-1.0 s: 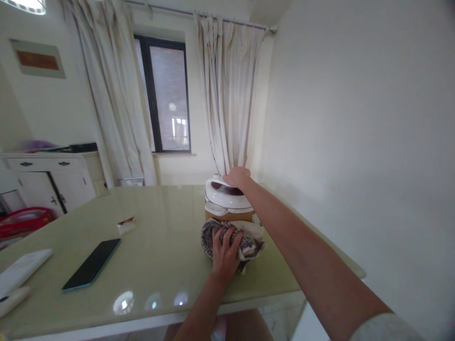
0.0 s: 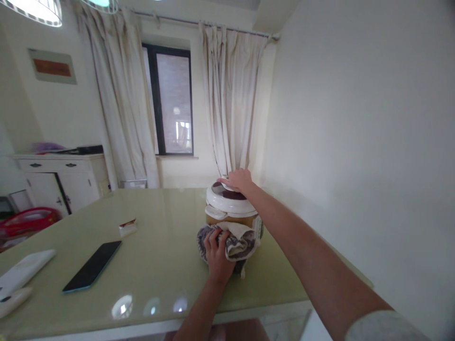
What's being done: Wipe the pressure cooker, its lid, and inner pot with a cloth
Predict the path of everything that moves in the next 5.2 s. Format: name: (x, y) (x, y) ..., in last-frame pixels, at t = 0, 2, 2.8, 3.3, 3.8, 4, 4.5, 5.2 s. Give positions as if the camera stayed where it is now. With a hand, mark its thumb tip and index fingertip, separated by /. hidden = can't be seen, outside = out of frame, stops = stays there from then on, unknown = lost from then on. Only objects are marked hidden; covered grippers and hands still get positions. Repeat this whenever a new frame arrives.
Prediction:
grey and beige patterned cloth: (230, 243) (202, 242) (200, 240) (192, 237) (193, 237) (193, 236) (244, 228) (231, 241)
round white and steel pressure cooker lid: (231, 196) (299, 231) (270, 224) (243, 234) (238, 243) (240, 242) (241, 247) (240, 243)
gold and white pressure cooker body: (233, 224) (228, 209) (219, 202) (211, 197) stops
left hand: (230, 243)/(228, 233) (198, 242)/(198, 226) (199, 240)/(198, 229) (195, 237)/(188, 228) (197, 237)/(191, 229) (195, 234)/(190, 228) (240, 224)/(237, 212) (219, 240)/(210, 220)
right hand: (216, 179)/(229, 179) (316, 218)/(290, 217) (277, 212)/(254, 211) (245, 232)/(238, 231) (252, 228)/(249, 227) (268, 219)/(261, 223) (268, 223)/(265, 216) (224, 267)/(219, 238)

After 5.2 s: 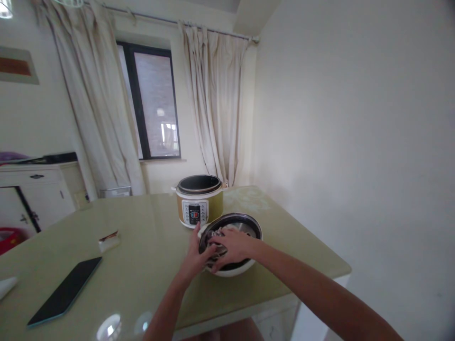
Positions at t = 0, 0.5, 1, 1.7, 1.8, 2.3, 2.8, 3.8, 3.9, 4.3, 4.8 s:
grey and beige patterned cloth: (221, 243) (228, 254) (224, 235) (226, 257) (222, 252) (233, 249) (214, 228) (222, 259) (222, 264) (244, 242) (216, 222)
round white and steel pressure cooker lid: (230, 244) (235, 246) (240, 247) (234, 241) (233, 241) (225, 239) (228, 241) (230, 238) (229, 240) stops
right hand: (214, 272)/(209, 242) (236, 269)/(225, 253) (225, 241)/(223, 224) (233, 272)/(230, 255) (223, 269)/(221, 252) (237, 255)/(233, 243) (202, 232)/(200, 222) (207, 242)/(205, 232) (205, 246)/(205, 239) (247, 229)/(241, 223) (220, 219)/(212, 214)

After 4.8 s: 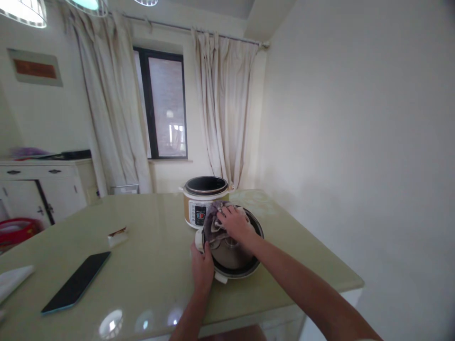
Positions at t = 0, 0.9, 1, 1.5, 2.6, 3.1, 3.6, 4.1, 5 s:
grey and beige patterned cloth: (222, 224) (225, 260) (234, 259) (228, 234) (237, 265) (218, 243) (245, 248) (233, 235) (231, 230)
right hand: (225, 221)/(218, 215) (217, 267)/(217, 246) (232, 270)/(229, 253) (220, 227)/(221, 213) (240, 265)/(239, 258) (221, 238)/(218, 218) (247, 251)/(249, 236) (228, 235)/(220, 226) (227, 228)/(227, 214)

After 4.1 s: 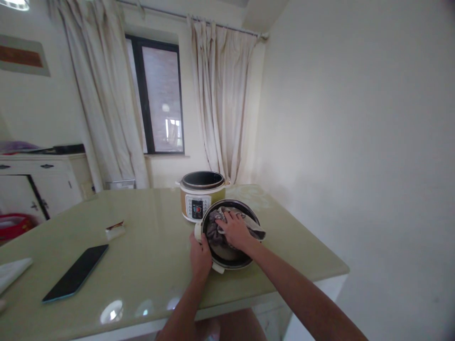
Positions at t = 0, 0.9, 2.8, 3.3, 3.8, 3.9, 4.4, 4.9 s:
grey and beige patterned cloth: (229, 228) (227, 223) (229, 236) (226, 243) (228, 235) (228, 236) (223, 238) (233, 233)
left hand: (202, 235)/(197, 230) (201, 235)/(196, 232) (235, 233)/(232, 222) (233, 253)/(234, 237) (237, 240)/(251, 230) (232, 242)/(246, 232) (229, 254)/(229, 228) (240, 239)/(241, 220)
right hand: (224, 228)/(217, 220) (224, 222)/(224, 208) (254, 232)/(246, 226) (250, 236)/(246, 226) stops

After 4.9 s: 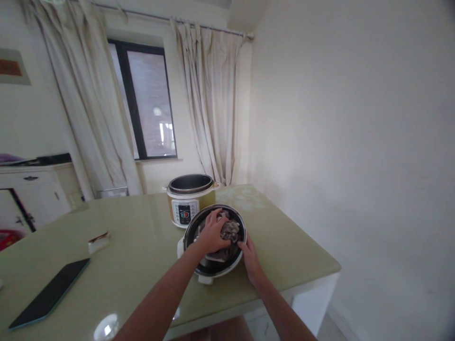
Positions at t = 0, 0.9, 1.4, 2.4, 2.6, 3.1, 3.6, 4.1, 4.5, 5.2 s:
grey and beige patterned cloth: (221, 236) (218, 232) (218, 251) (221, 248) (224, 239) (210, 241) (224, 239) (216, 245) (224, 236) (212, 230)
left hand: (229, 242)/(229, 222) (224, 231)/(223, 218) (230, 262)/(230, 245) (229, 259)/(234, 242) (235, 238)/(238, 228) (215, 242)/(220, 237) (239, 246)/(237, 241) (227, 245)/(222, 228) (234, 234)/(235, 223) (220, 221)/(216, 213)

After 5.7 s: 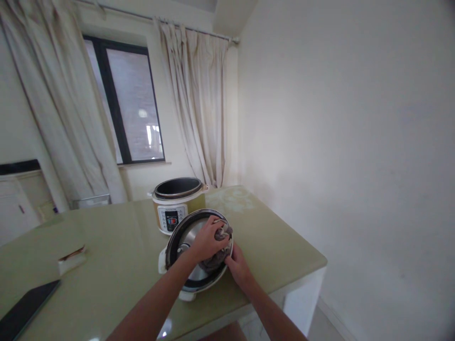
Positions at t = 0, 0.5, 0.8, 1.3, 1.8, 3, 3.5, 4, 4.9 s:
grey and beige patterned cloth: (217, 245) (207, 258) (209, 270) (194, 265) (207, 235) (212, 251) (202, 255) (200, 254) (201, 241)
left hand: (226, 236)/(227, 230) (215, 259)/(220, 250) (216, 269)/(221, 259) (192, 269)/(202, 258) (208, 220)/(206, 213) (223, 252)/(224, 244) (189, 241)/(188, 222) (173, 246)/(174, 244) (176, 254)/(175, 242)
right hand: (224, 255)/(220, 236) (223, 249)/(221, 234) (225, 243)/(223, 234) (226, 243)/(223, 234) (225, 247)/(223, 234) (228, 250)/(225, 240) (233, 250)/(231, 230) (232, 248)/(224, 231) (193, 238)/(192, 219)

